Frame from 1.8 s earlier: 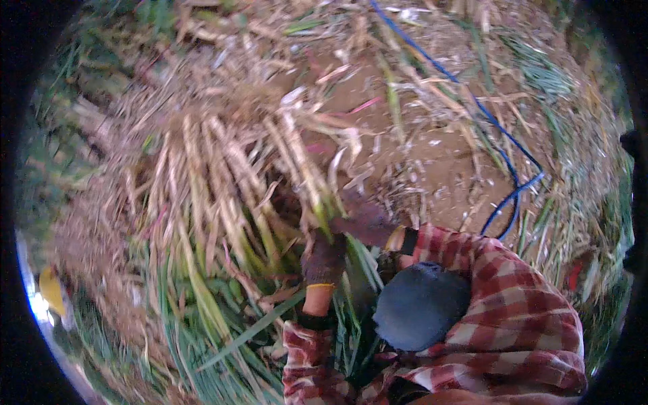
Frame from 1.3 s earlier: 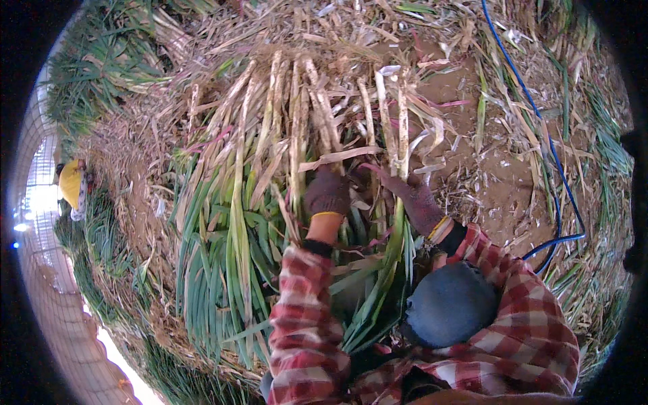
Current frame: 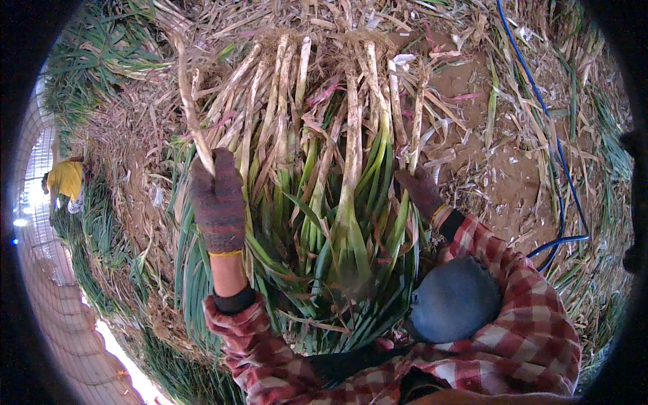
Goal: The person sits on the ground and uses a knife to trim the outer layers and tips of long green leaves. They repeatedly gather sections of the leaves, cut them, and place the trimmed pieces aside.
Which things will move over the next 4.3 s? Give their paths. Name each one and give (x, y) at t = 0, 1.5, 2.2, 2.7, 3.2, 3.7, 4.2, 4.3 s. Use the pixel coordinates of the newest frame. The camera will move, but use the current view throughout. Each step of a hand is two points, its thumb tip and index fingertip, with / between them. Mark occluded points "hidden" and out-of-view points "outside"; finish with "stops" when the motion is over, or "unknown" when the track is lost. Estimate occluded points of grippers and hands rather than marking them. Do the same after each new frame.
metal air blow gun: (551, 174) (551, 174) (551, 174) (551, 174) (550, 166) (535, 149) (439, 197) (438, 203)
blue air hose: (545, 111) (545, 111) (545, 111) (545, 111) (545, 111) (551, 128) (556, 166) (555, 184)
green onion with brown skin: (202, 150) (138, 302) outside hidden hidden hidden hidden hidden
small bunch of green onions: (390, 147) (390, 147) (390, 147) (390, 147) (392, 197) (383, 186) stops
left hand: (222, 161)/(229, 157) (121, 276)/(124, 268) (237, 404)/outside (350, 235)/(340, 210) (388, 232)/(363, 212) (375, 216)/(373, 211) stops
right hand: (396, 175)/(397, 175) (404, 164)/(397, 160) (386, 174)/(382, 159) (482, 175)/(501, 161) (548, 175)/(560, 166) (537, 174)/(549, 155) (460, 227)/(462, 191) (456, 232)/(457, 199)

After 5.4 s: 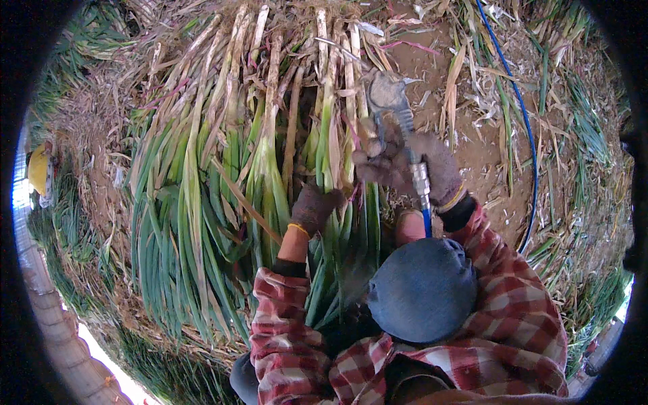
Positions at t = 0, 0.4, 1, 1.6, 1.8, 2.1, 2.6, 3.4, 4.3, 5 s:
metal air blow gun: (392, 99) (398, 168) (390, 174) (371, 62) (357, 90) (376, 182) (358, 85) (409, 148) (382, 75) (393, 116)
blue air hose: (523, 109) (518, 114) (522, 118) (528, 114) (514, 106) (519, 113) (524, 114) (527, 136) (531, 134) (528, 124)
small bunch of green onions: (339, 157) (333, 156) (335, 150) (339, 143) (330, 144) (334, 143) (336, 142) (346, 148) (352, 141) (377, 149)
left hand: (339, 196)/(328, 188) (339, 183)/(340, 178) (336, 179)/(334, 177) (340, 180)/(340, 180) (326, 172)/(328, 168) (331, 169)/(328, 168) (325, 172)/(326, 170) (354, 183)/(336, 173) (351, 186)/(330, 173) (385, 203)/(370, 191)
right hand: (411, 133)/(374, 132) (417, 191)/(412, 151) (405, 189)/(404, 149) (371, 84)/(380, 69) (376, 109)/(379, 84) (400, 196)/(390, 154) (368, 107)/(372, 83) (422, 171)/(421, 135) (387, 95)/(392, 71) (406, 138)/(407, 103)

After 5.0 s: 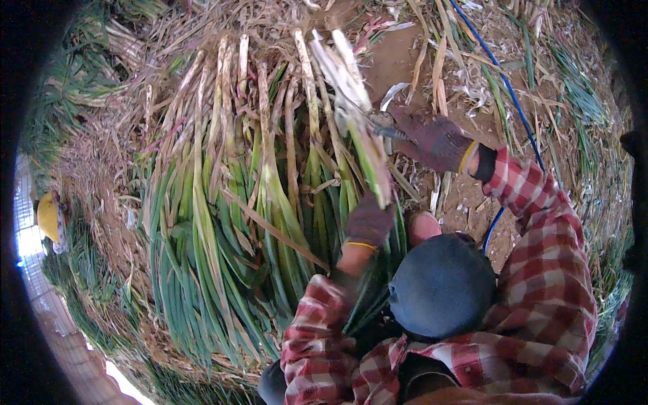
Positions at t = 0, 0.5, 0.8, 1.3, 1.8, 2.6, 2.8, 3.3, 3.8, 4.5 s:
metal air blow gun: (381, 126) (387, 196) (368, 143) (343, 82) (393, 192) (356, 71) (347, 99) (378, 201) (343, 112) (348, 119)
blue air hose: (517, 104) (511, 101) (517, 106) (519, 106) (509, 112) (533, 113) (508, 99) (511, 105) (512, 103) (499, 88)
small bunch of green onions: (371, 162) (406, 173) stops
slender green onion: (344, 172) (340, 170) (339, 169) (346, 171) (342, 178) (363, 175) (347, 177) (350, 177) (350, 177) (363, 176)
green onion: (315, 152) (315, 152) (315, 152) (315, 152) (315, 152) (315, 152) (315, 152) (318, 175) (319, 177) (347, 183)
left hand: (392, 210)/(375, 200) (355, 191)/(329, 180) (353, 195)/(335, 186) (356, 200)/(343, 188) (360, 196)/(337, 194) (371, 202)/(353, 195) (353, 196)/(330, 177) (338, 187)/(315, 188) (341, 191)/(323, 187) (374, 217)/(357, 209)
right hand: (400, 143)/(395, 108) (408, 204)/(400, 171) (389, 161)/(382, 133) (366, 101)/(361, 76) (421, 204)/(408, 172) (356, 92)/(351, 65) (364, 114)/(359, 84) (402, 210)/(389, 174) (364, 127)/(367, 104) (368, 135)/(359, 104)

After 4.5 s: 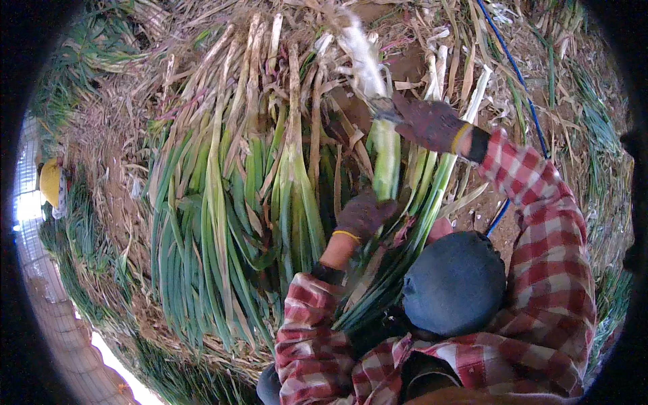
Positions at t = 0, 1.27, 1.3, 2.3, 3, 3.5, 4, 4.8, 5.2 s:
metal air blow gun: (384, 108) (396, 203) (400, 196) (345, 80) (401, 157) (390, 214) (375, 107) (367, 98) (358, 92)
blue air hose: (531, 102) (537, 123) (537, 124) (533, 114) (533, 111) (538, 120) (541, 121) (537, 119) (528, 109)
slender green onion: (390, 167) (373, 150) stops
green onion: (383, 167) (396, 181) stops
thick green onion: (293, 160) (341, 182) (341, 182) (341, 175) (422, 211) (431, 192) stops
slender green onion: hidden hidden hidden (334, 164) (334, 164) (338, 177) (343, 175) (338, 174) (352, 182)
left hand: (394, 210)/(377, 201) (338, 200)/(328, 185) (338, 200)/(329, 185) (340, 195)/(335, 191) (382, 199)/(363, 188) (338, 197)/(324, 188) (341, 198)/(327, 192) (341, 197)/(325, 195) (352, 197)/(332, 187)
right hand: (401, 127)/(397, 95) (424, 227)/(410, 190) (423, 219)/(411, 182) (365, 98)/(366, 77) (419, 178)/(416, 144) (417, 227)/(404, 190) (390, 128)/(392, 101) (381, 118)/(382, 91) (376, 109)/(378, 82)

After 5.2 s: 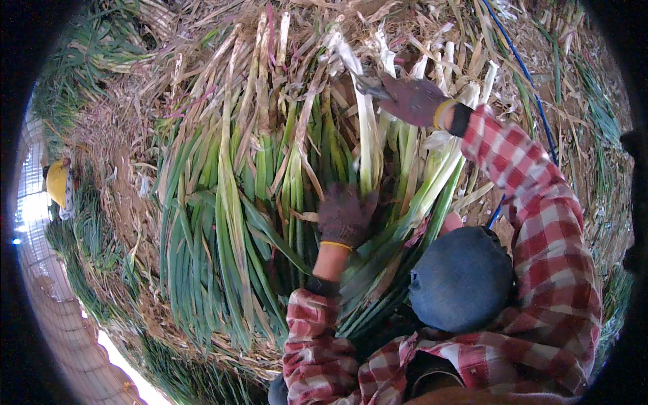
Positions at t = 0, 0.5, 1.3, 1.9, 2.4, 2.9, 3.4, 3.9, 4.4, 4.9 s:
metal air blow gun: (370, 86) (380, 180) (367, 65) (388, 133) (388, 139) (398, 166) (367, 125) (367, 113) (361, 80) (375, 130)
blue air hose: (539, 103) (541, 104) (551, 111) (540, 97) (537, 94) (541, 103) (541, 101) (538, 100) (543, 101) (530, 91)
green onion: (295, 167) (313, 158) (334, 158) (355, 176) stops
leafy green onion: hidden hidden hidden (322, 123) (318, 148) (328, 160) (329, 159) (335, 160) stops
left hand: (365, 192)/(345, 182) (326, 172)/(302, 170) (340, 182)/(318, 176) (321, 141)/(290, 132) (335, 165)/(320, 168) (324, 190)/(327, 181) (331, 193)/(331, 181) (337, 188)/(335, 184) (352, 184)/(345, 184) (340, 174)/(341, 168)
right hand: (388, 103)/(390, 76) (408, 200)/(396, 160) (374, 84)/(383, 70) (406, 152)/(405, 120) (414, 157)/(409, 121) (423, 191)/(413, 149) (391, 145)/(387, 112) (383, 129)/(378, 102) (373, 97)/(378, 80) (401, 147)/(395, 111)

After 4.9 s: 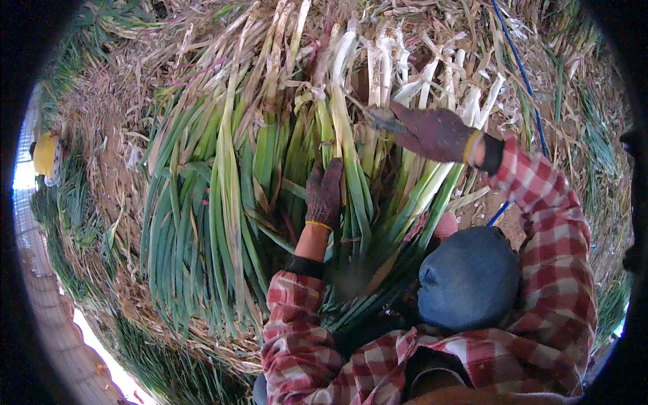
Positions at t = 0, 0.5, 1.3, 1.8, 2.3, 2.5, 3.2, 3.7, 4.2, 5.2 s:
metal air blow gun: (382, 119) (367, 132) (354, 92) (353, 80) (363, 62) (377, 68) (417, 103) (400, 146) (375, 159) (387, 71)
blue air hose: (534, 101) (538, 104) (526, 93) (524, 87) (527, 89) (527, 83) (526, 97) (536, 125) (526, 127) (533, 119)
leafy green onion: (344, 142) (348, 143) (340, 142) (342, 135) (353, 132) (376, 133) (386, 134) stops
thin curved green onion: hidden hidden hidden hidden (323, 104) (323, 104) (325, 78) (343, 112) (330, 143) (344, 155)
left hand: (340, 161)/(340, 157) (342, 165)/(343, 158) (346, 168)/(342, 163) (357, 169)/(343, 168) (368, 167)/(348, 155) (398, 176)/(377, 158) (337, 95)/(321, 88) (352, 135)/(338, 130) (342, 164)/(329, 157) (350, 185)/(339, 172)
right hand: (406, 139)/(403, 104) (389, 153)/(383, 120) (374, 109)/(375, 83) (365, 91)/(371, 73) (367, 75)/(376, 59) (385, 86)/(389, 63) (426, 123)/(433, 105) (418, 176)/(421, 134) (395, 188)/(397, 149) (389, 87)/(401, 83)

